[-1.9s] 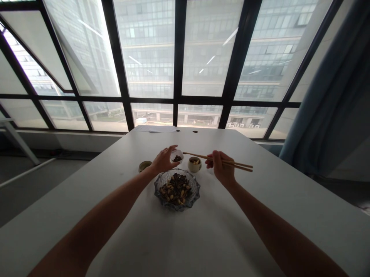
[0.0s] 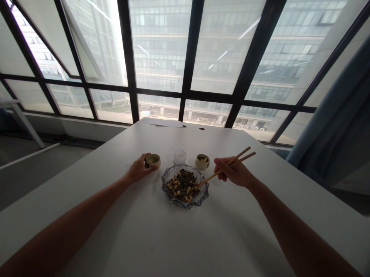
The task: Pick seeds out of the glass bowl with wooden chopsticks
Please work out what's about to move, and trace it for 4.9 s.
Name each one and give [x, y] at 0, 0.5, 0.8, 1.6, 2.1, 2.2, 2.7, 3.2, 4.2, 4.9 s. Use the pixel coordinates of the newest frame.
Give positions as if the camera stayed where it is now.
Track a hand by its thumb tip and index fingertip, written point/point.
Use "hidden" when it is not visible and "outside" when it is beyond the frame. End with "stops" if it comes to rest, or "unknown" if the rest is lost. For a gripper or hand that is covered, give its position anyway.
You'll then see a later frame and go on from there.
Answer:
pair of wooden chopsticks: [227, 167] [226, 166] [222, 162] [204, 162] [254, 157] [258, 161] [277, 157] [277, 159] [229, 173] [224, 171]
small translucent plastic cup: hidden hidden hidden hidden [222, 166] [222, 166] [222, 166] [231, 161] hidden [219, 161]
left hand: [157, 166]/[151, 154] [158, 167]/[153, 156] [158, 169]/[153, 155] [159, 170]/[154, 155] [159, 168]/[154, 156] [159, 168]/[153, 156] [201, 161]/[197, 148] [222, 167]/[234, 152] [171, 151]/[169, 147] [159, 158]/[153, 150]
right hand: [214, 159]/[216, 174] [214, 157]/[215, 171] [219, 149]/[217, 161] [196, 150]/[190, 163] [246, 143]/[240, 157] [248, 147]/[244, 160] [272, 142]/[261, 156] [275, 147]/[263, 160] [215, 165]/[218, 179] [205, 171]/[215, 184]

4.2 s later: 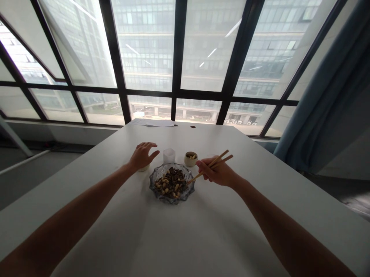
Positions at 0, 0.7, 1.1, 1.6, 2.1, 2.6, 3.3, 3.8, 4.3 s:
pair of wooden chopsticks: [210, 168] [205, 166] [205, 167] [206, 169] [206, 169] [204, 171] [203, 171] [202, 168] [209, 155]
left hand: [159, 151]/[158, 147] [148, 159]/[142, 151] [149, 159]/[142, 152] [149, 159]/[143, 152] [147, 159]/[144, 151] [145, 161]/[145, 152] [148, 159]/[145, 152] [148, 159]/[146, 153] [151, 166]/[146, 152]
right hand: [196, 161]/[201, 175] [187, 168]/[198, 179] [187, 168]/[198, 180] [186, 170]/[199, 180] [187, 168]/[200, 180] [185, 171]/[198, 182] [184, 172]/[197, 182] [185, 169]/[196, 180] [199, 145]/[201, 159]

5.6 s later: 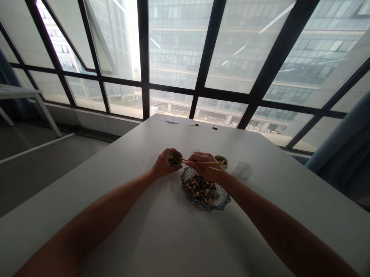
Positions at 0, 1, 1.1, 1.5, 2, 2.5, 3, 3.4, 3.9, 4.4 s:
pair of wooden chopsticks: [202, 164] [244, 176] [236, 180] [241, 171] [232, 177] [237, 170] [254, 172] [280, 159] [274, 157] [267, 158]
left hand: [181, 166]/[176, 152] [181, 164]/[175, 153] [181, 164]/[175, 153] [181, 164]/[175, 153] [181, 164]/[175, 153] [181, 166]/[176, 152] [180, 164]/[175, 153] [178, 161]/[170, 150] [199, 159]/[200, 144] [198, 160]/[197, 144]
right hand: [186, 161]/[189, 166] [229, 165]/[226, 182] [222, 168]/[222, 186] [227, 159]/[222, 174] [219, 169]/[217, 181] [228, 157]/[223, 172] [239, 158]/[230, 170] [270, 143]/[255, 157] [269, 144]/[255, 156] [264, 145]/[251, 156]

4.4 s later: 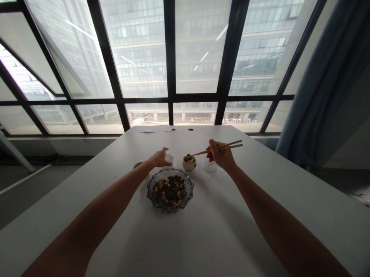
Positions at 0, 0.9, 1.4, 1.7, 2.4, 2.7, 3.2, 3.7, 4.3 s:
pair of wooden chopsticks: [217, 150] [196, 163] [191, 165] [197, 163] [197, 160] [199, 170] [202, 158] [225, 143] [216, 150]
left hand: [171, 164]/[169, 150] [163, 171]/[163, 160] [146, 162]/[145, 159] [144, 165]/[142, 160] [148, 176]/[145, 162] [150, 178]/[145, 163] [149, 177]/[144, 161] [149, 168]/[140, 158] [169, 164]/[170, 149]
right hand: [209, 140]/[207, 151] [184, 154]/[189, 168] [180, 157]/[185, 169] [185, 155]/[188, 168] [192, 148]/[193, 161] [186, 162]/[187, 170] [194, 147]/[192, 160] [221, 130]/[216, 144] [207, 139]/[206, 153]

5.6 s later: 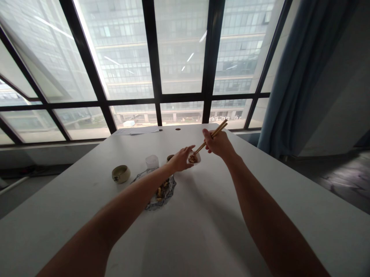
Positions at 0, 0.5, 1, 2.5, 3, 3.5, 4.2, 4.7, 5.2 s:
pair of wooden chopsticks: [209, 139] [208, 137] [167, 169] [177, 158] [182, 159] [179, 170] [186, 150] [197, 146] [197, 145]
green ceramic cup: [121, 175] [121, 175] [121, 175] [117, 174] [115, 174] [112, 172] stops
left hand: [192, 165]/[195, 145] [187, 163]/[187, 149] [128, 157]/[128, 155] [126, 169]/[123, 163] [128, 179]/[123, 165] [127, 177]/[121, 164] [126, 175]/[121, 166] [127, 164]/[120, 156] [155, 163]/[156, 148]
right hand: [199, 130]/[205, 143] [197, 124]/[199, 141] [153, 164]/[165, 175] [165, 151]/[173, 163] [173, 149]/[173, 160] [165, 165]/[170, 172] [180, 138]/[181, 151] [186, 139]/[193, 151] [184, 135]/[188, 148]

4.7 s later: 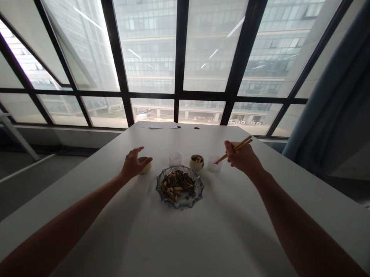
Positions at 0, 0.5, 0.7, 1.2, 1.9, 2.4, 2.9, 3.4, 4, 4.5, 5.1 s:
pair of wooden chopsticks: [234, 150] [240, 149] [243, 152] [213, 158] [209, 164] [202, 170] [206, 163] [207, 160] [227, 150] [233, 150] [220, 158]
small translucent plastic cup: [175, 161] [178, 155] [178, 153] [181, 154] [175, 159] stops
left hand: [152, 158]/[145, 149] [178, 161]/[180, 145] [177, 161]/[181, 146] [182, 160]/[182, 144] [164, 156]/[161, 150] [149, 163]/[144, 155] [150, 165]/[143, 156] [151, 168]/[143, 154] [150, 166]/[142, 155] [160, 160]/[153, 149] [157, 157]/[155, 153]
right hand: [222, 140]/[226, 154] [228, 137]/[226, 151] [233, 138]/[224, 151] [205, 152]/[202, 159] [199, 155]/[198, 168] [191, 164]/[194, 176] [196, 153]/[197, 167] [203, 147]/[201, 160] [223, 137]/[218, 149] [225, 138]/[222, 152] [210, 146]/[210, 164]

